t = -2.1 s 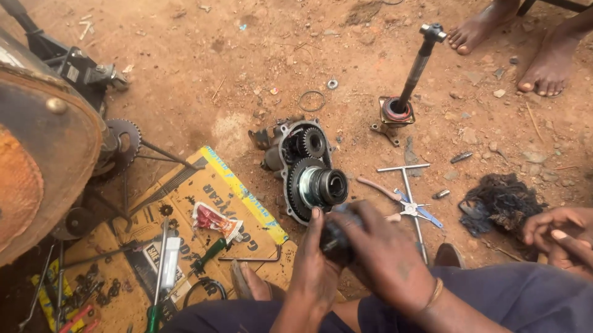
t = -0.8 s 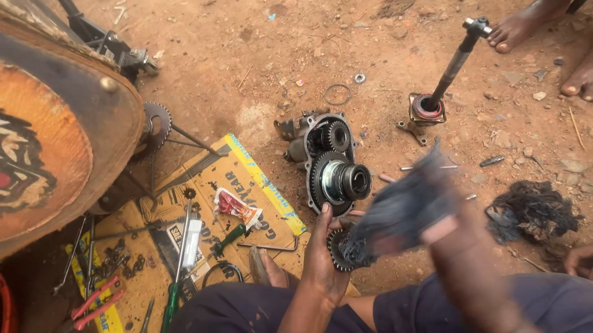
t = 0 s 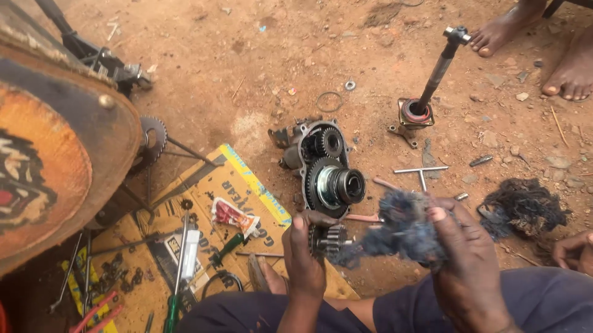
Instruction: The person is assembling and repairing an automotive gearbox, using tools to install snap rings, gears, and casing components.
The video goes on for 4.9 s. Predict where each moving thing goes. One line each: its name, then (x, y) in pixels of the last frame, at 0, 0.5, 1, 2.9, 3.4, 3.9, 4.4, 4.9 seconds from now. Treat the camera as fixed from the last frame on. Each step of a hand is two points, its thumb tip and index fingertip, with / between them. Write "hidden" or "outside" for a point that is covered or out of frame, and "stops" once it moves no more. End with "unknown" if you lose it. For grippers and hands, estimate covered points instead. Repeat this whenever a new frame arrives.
small steel double gear: (328, 240) (329, 241) (332, 236) (317, 235) (368, 248) (332, 148) (326, 136) (321, 132)
dirty blue rag: (403, 228) (386, 228) (349, 251) (495, 212) stops
left hand: (299, 223)/(330, 227) (289, 211)/(330, 220) (304, 214)/(328, 225) (281, 204)/(309, 212) (345, 198)/(363, 211) (261, 150)/(273, 157) (289, 149)/(289, 156) (289, 150)/(287, 156)
right hand: (411, 224)/(389, 223) (376, 266)/(372, 239) (365, 285)/(360, 258) (547, 330)/(539, 277) (357, 280)/(360, 219) (334, 164)/(339, 135) (321, 150)/(325, 125) (314, 147)/(321, 122)

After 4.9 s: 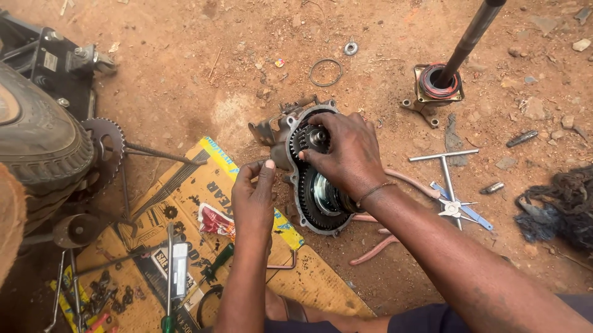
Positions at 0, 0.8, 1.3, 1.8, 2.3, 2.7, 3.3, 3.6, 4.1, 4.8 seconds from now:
large gear with bearing hub: (327, 196) (327, 196) (327, 196) (327, 196) (332, 190) (338, 184) (337, 183) (339, 184) (335, 180) (330, 182)
left hand: (271, 164)/(272, 167) (275, 165)/(273, 169) (273, 169)/(270, 173) (300, 175)/(286, 174) (309, 140)/(264, 119) (304, 133)/(265, 116) (294, 131)/(266, 117) (287, 125)/(261, 114) (268, 72)/(279, 92) (282, 82)/(284, 105)
right hand: (303, 160)/(311, 124) (305, 164)/(312, 136) (305, 166)/(311, 133) (308, 158)/(307, 140) (360, 203)/(311, 187) (349, 176)/(352, 175) (364, 203)/(314, 200) (340, 200)/(351, 161) (405, 164)/(390, 165) (350, 222)/(338, 162)

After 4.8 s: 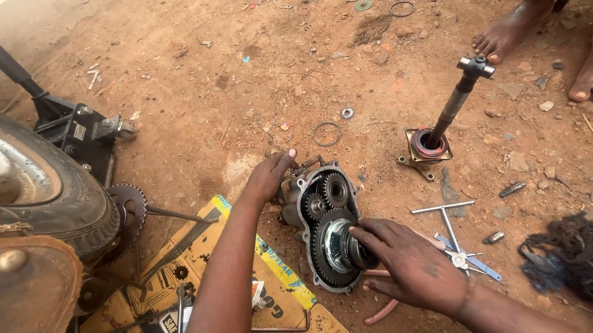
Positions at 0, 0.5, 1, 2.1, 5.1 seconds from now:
large gear with bearing hub: (344, 246) (345, 244) (352, 251) (347, 250) (361, 311)
left hand: (291, 149)/(292, 167) (291, 152)/(291, 160) (326, 234)/(285, 209) (319, 246)/(284, 211) outside
right hand: (367, 286)/(350, 225) (351, 266)/(345, 218) (401, 256)/(400, 239) (371, 289)/(363, 246) outside

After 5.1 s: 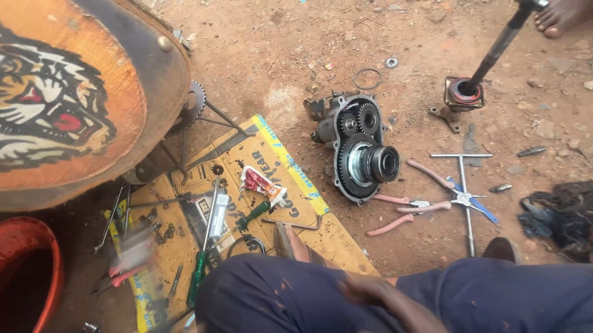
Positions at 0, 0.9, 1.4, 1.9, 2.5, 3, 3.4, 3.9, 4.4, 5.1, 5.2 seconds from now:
open gearbox housing: (354, 146) (354, 146) (360, 156) (358, 155) (360, 156) (361, 158) (361, 154) stops
steel ball-peen hammer: hidden (455, 165) (398, 190) (381, 171) (401, 172) (371, 178) (376, 174) (374, 179) (395, 172) (368, 174) (386, 167)
left hand: (352, 313)/(340, 300) (348, 169)/(321, 144) (352, 178)/(329, 144) (349, 180)/(327, 148) (352, 178)/(330, 150) (354, 185)/(331, 153) (353, 185)/(328, 154) (351, 182)/(327, 150) (357, 175)/(331, 147) stops
right hand: (366, 332)/(355, 281) (451, 194)/(431, 192) (407, 208)/(390, 219) (378, 201)/(388, 165) (380, 206)/(400, 171) (373, 206)/(386, 169) (369, 213)/(376, 174) (379, 207)/(395, 172) (388, 204)/(401, 167) (374, 202)/(383, 163) (372, 205)/(379, 169)

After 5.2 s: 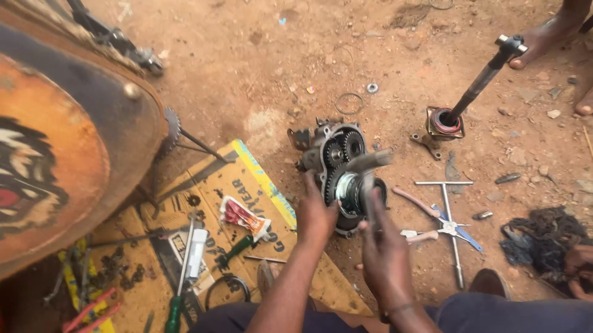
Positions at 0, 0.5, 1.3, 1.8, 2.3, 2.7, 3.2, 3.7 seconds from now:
steel ball-peen hammer: (370, 192) (374, 196) (369, 198) (374, 195) (416, 208) (388, 214) (357, 197) (399, 195)
right hand: (357, 233)/(363, 195) (367, 230)/(377, 192) (365, 230)/(376, 199) (371, 228)/(380, 190) (417, 229)/(406, 207) (383, 244)/(395, 202) (365, 226)/(369, 185) (389, 226)/(408, 188)

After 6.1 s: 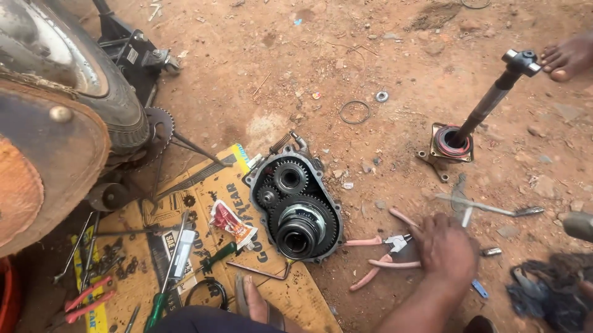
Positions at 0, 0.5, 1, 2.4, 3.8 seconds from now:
steel ball-peen hammer: hidden (580, 255) (537, 258) (369, 256) (390, 277)
T-handle socket wrench: (466, 218) (337, 147) (267, 228) (281, 265) (308, 284)
left hand: (474, 231)/(465, 227) (354, 156)/(362, 147) (313, 188)/(323, 182) (324, 222)/(336, 207) (338, 229)/(348, 215)

